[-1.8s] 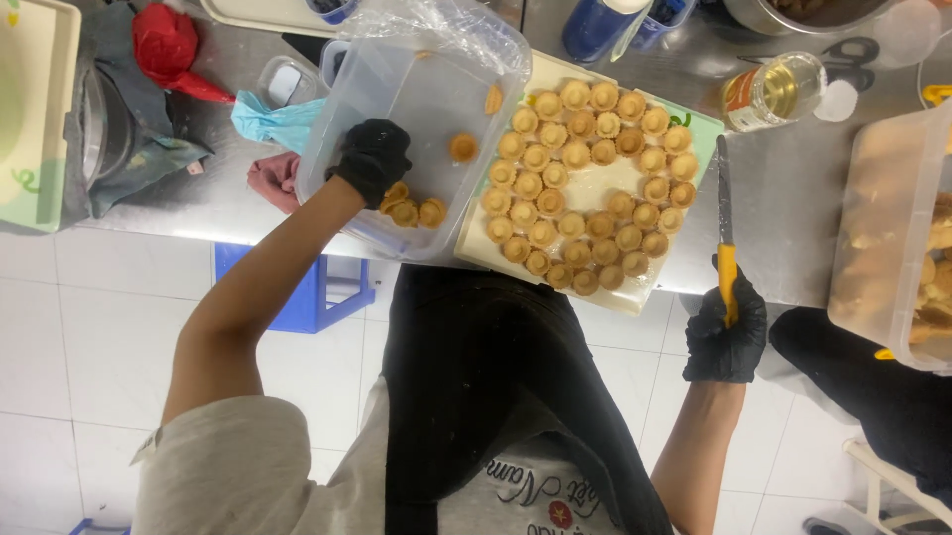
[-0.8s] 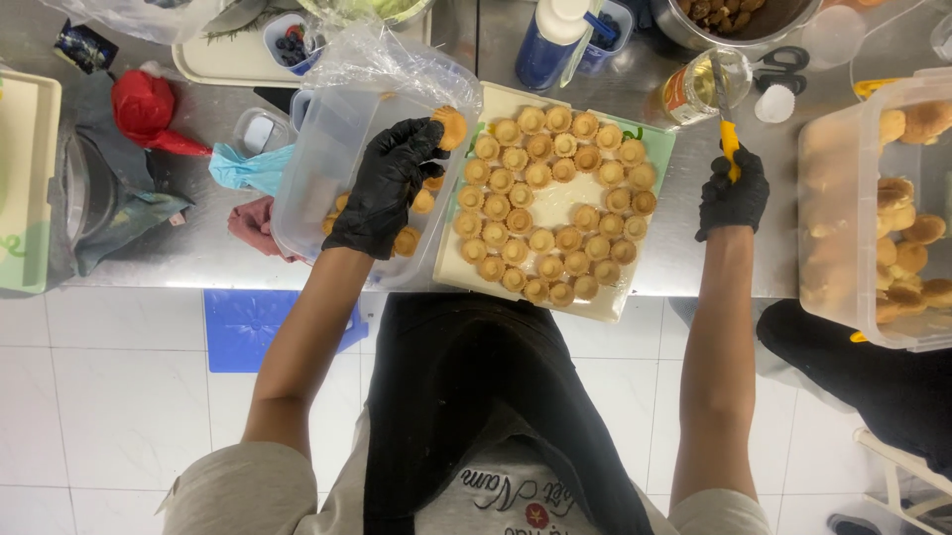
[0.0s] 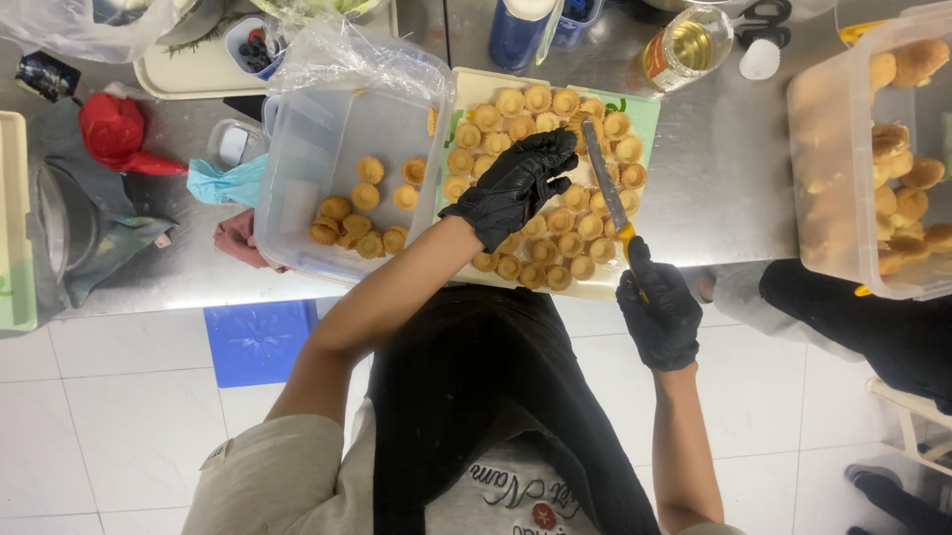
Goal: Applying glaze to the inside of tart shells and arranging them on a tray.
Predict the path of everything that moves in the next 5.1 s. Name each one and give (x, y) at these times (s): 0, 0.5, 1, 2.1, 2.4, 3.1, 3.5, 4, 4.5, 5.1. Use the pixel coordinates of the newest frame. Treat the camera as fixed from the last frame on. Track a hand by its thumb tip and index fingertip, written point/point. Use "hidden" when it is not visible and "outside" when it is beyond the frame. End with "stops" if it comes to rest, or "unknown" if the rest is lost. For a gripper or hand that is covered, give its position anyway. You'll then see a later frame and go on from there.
yellow-handled spatula: (616, 211) (677, 240) (681, 245) (704, 74) (716, 119) (647, 203) (616, 228) (618, 252) (631, 243) (639, 246)
golden tart shell: (574, 135) (586, 163) hidden (554, 185) stops
golden tart shell: (370, 169) (370, 169) (370, 169) (428, 130) (449, 116) (627, 116) (562, 158) hidden hidden hidden
left hand: (558, 153)/(568, 139) (574, 174)/(578, 165) (556, 181)/(568, 176) (379, 166)/(373, 164) (434, 135)/(442, 126) (604, 133)/(616, 126) (542, 170)/(547, 165) (533, 199)/(539, 195) (553, 185)/(553, 172) (559, 172)/(567, 146)
right hand: (625, 282)/(634, 259) (689, 295)/(692, 266) (691, 297)/(688, 272) (727, 103)/(712, 100) (738, 166)/(721, 148) (650, 269)/(650, 265) (629, 284)/(634, 261) (634, 299)/(632, 275) (654, 286)/(641, 271) (657, 287)/(646, 275)

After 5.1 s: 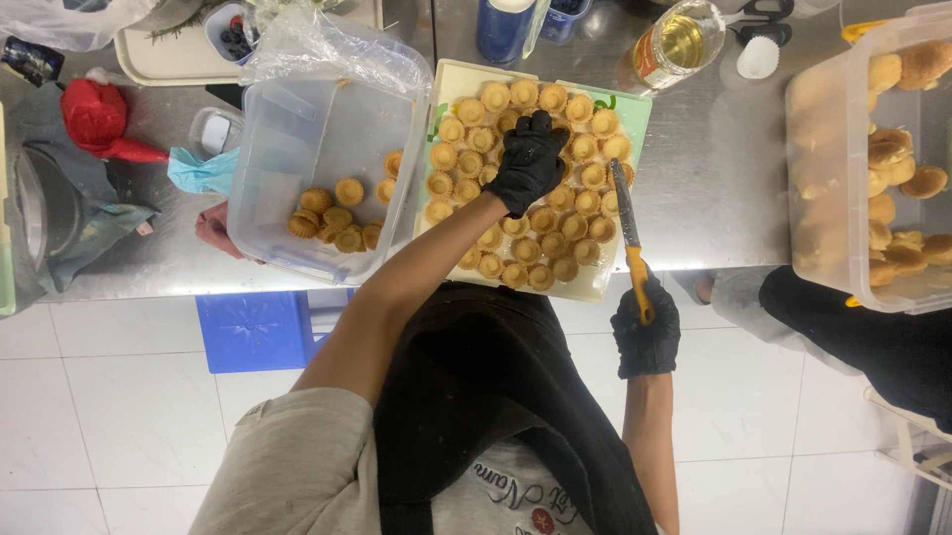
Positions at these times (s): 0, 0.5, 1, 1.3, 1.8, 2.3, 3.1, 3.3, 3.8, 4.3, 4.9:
yellow-handled spatula: (631, 241) (632, 239) (629, 228) (721, 126) (697, 77) (698, 150) (646, 211) (635, 220) (655, 239) (655, 231) (617, 206)
golden tart shell: (350, 192) (350, 192) (357, 182) (361, 177) (368, 167) (585, 113) (589, 111) (573, 99) (543, 151) (520, 190) hidden
left hand: (554, 162)/(563, 136) (561, 162)/(581, 135) (413, 97)/(422, 81) (353, 192)/(349, 185) (368, 184)/(356, 173) (567, 118)/(579, 110) (562, 132)/(574, 117) (545, 138)/(554, 118) (510, 205)/(515, 202) (505, 212)/(517, 202) (506, 189)/(519, 178)
right hand: (648, 284)/(637, 270) (650, 284)/(637, 271) (649, 273)/(635, 249) (731, 176)/(724, 150) (716, 93)/(703, 95) (711, 200)/(701, 173) (667, 270)/(664, 238) (668, 265)/(650, 247) (677, 279)/(658, 264) (677, 275)/(657, 256) (595, 250)/(605, 224)

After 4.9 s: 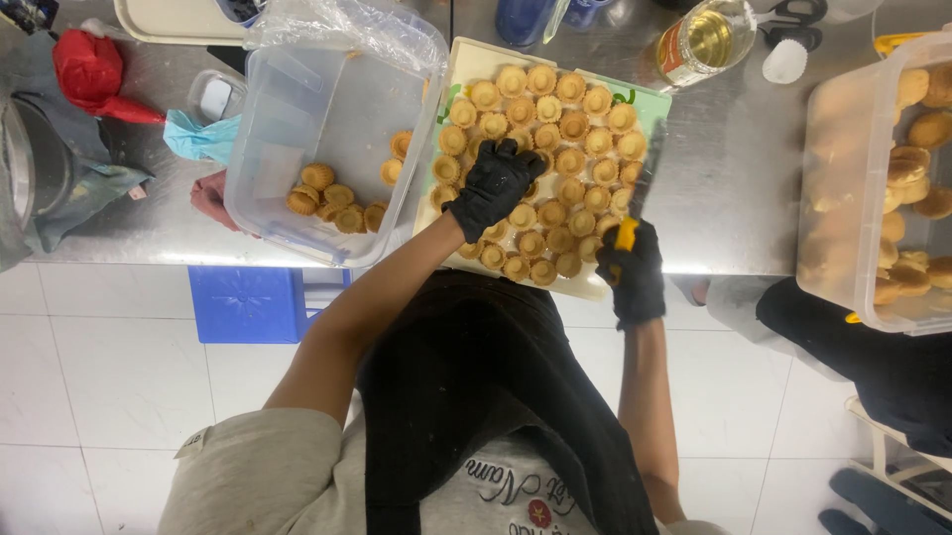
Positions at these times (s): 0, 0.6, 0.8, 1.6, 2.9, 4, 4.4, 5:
yellow-handled spatula: (637, 202) (569, 139) (571, 134) (680, 150) (698, 147) (632, 168) (588, 158) (596, 155)
golden tart shell: (391, 171) (391, 171) (391, 171) hidden (670, 64) hidden hidden hidden
left hand: (521, 177)/(535, 166) (524, 172)/(542, 163) (528, 164)/(541, 155) (402, 172)/(402, 167) (658, 69)/(658, 71) (544, 194)/(545, 193) (544, 204)/(546, 196) (542, 188)/(542, 190)
right hand: (611, 246)/(622, 220) (555, 174)/(566, 165) (556, 171)/(567, 162) (647, 190)/(663, 165) (692, 202)/(710, 170) (604, 209)/(631, 187) (578, 198)/(609, 173) (580, 193)/(604, 173)

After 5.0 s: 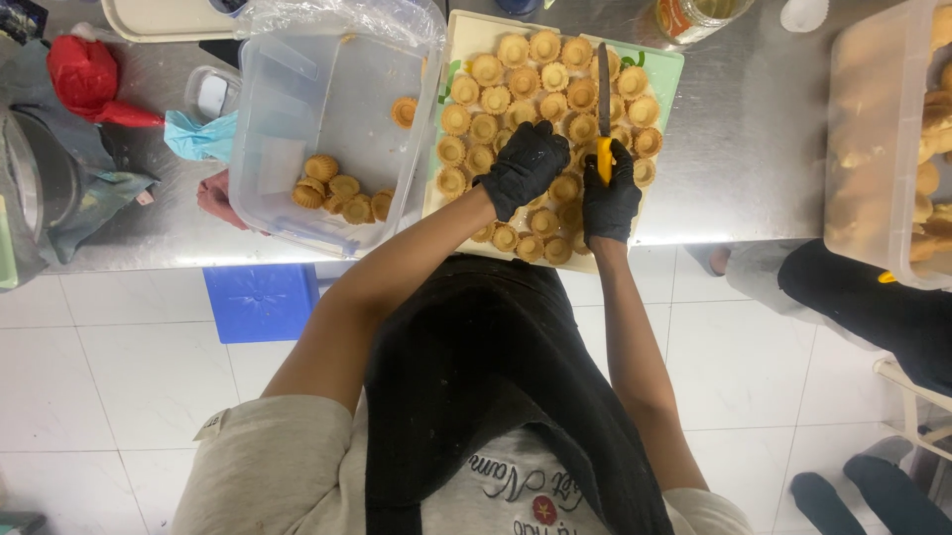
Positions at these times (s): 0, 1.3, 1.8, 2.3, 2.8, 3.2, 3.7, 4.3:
yellow-handled spatula: (604, 122) (550, 177) (552, 178) (582, 177) (674, 121) (718, 30) (684, 38) (690, 105)
golden tart shell: hidden hidden hidden hidden hidden (347, 147) (349, 88) (592, 57)
left hand: (549, 161)/(549, 163) (501, 199)/(506, 190) (497, 193)/(506, 186) (493, 212)/(507, 191) (329, 166)/(334, 159) (337, 157)/(345, 139) (319, 111)/(331, 94) (583, 59)/(587, 63)
right hand: (589, 164)/(613, 141) (547, 217)/(565, 205) (551, 218)/(569, 205) (556, 218)/(573, 207) (650, 171)/(670, 151) (707, 56)/(713, 30) (692, 69)/(687, 49) (686, 160)/(694, 122)

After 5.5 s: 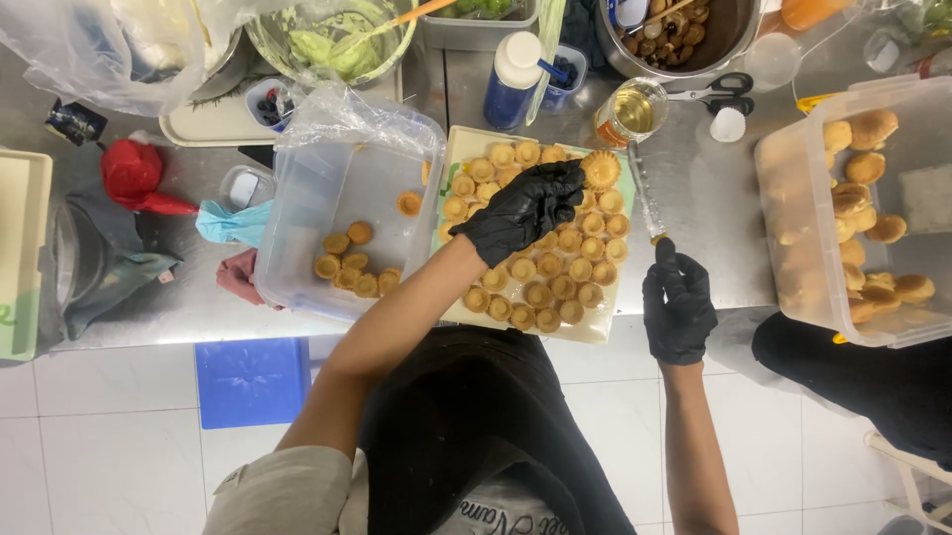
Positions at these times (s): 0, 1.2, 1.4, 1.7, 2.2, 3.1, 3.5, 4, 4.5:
yellow-handled spatula: (652, 220) (641, 119) stops
left hand: (569, 181)/(579, 172) (501, 297)/(513, 282) (509, 298)/(513, 286) (512, 287)/(518, 273) (506, 271)/(523, 235) (514, 271)/(516, 227) (526, 276)/(532, 234) (527, 268)/(530, 226) (529, 273)/(530, 226)
right hand: (652, 271)/(663, 249) (658, 250)/(643, 239) (576, 295)/(578, 279) (536, 285)/(538, 272) (537, 286)/(535, 278) (536, 278)/(563, 243) (542, 282)/(572, 252) (539, 277)/(548, 253) (539, 280)/(549, 250)

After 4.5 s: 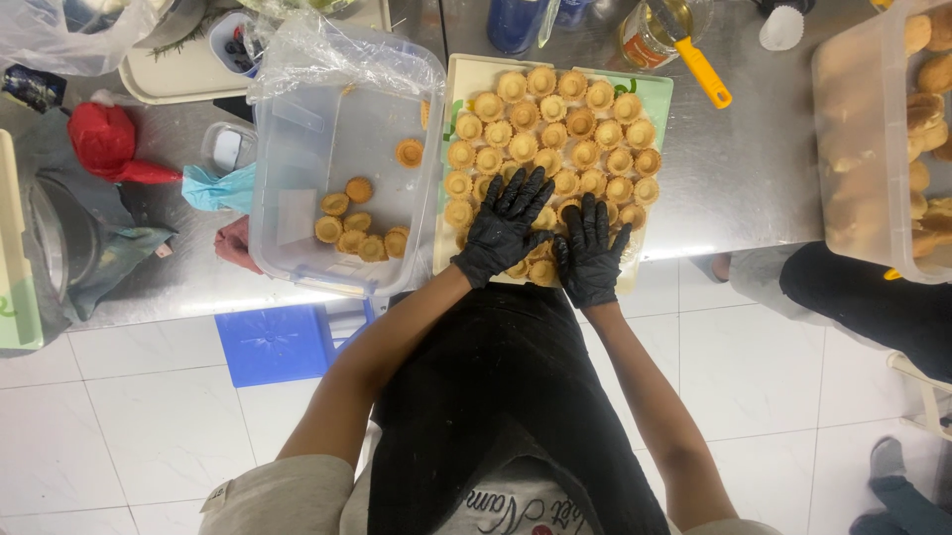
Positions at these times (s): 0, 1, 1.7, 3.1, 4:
left hand: (549, 236)/(549, 184) (540, 223)/(532, 169) (539, 207)/(521, 153) (528, 159)/(504, 113) (527, 177)/(512, 132)
right hand: (560, 242)/(572, 209) (555, 222)/(584, 175) (545, 205)/(570, 157) (525, 175)/(543, 129) (524, 176)/(542, 128)

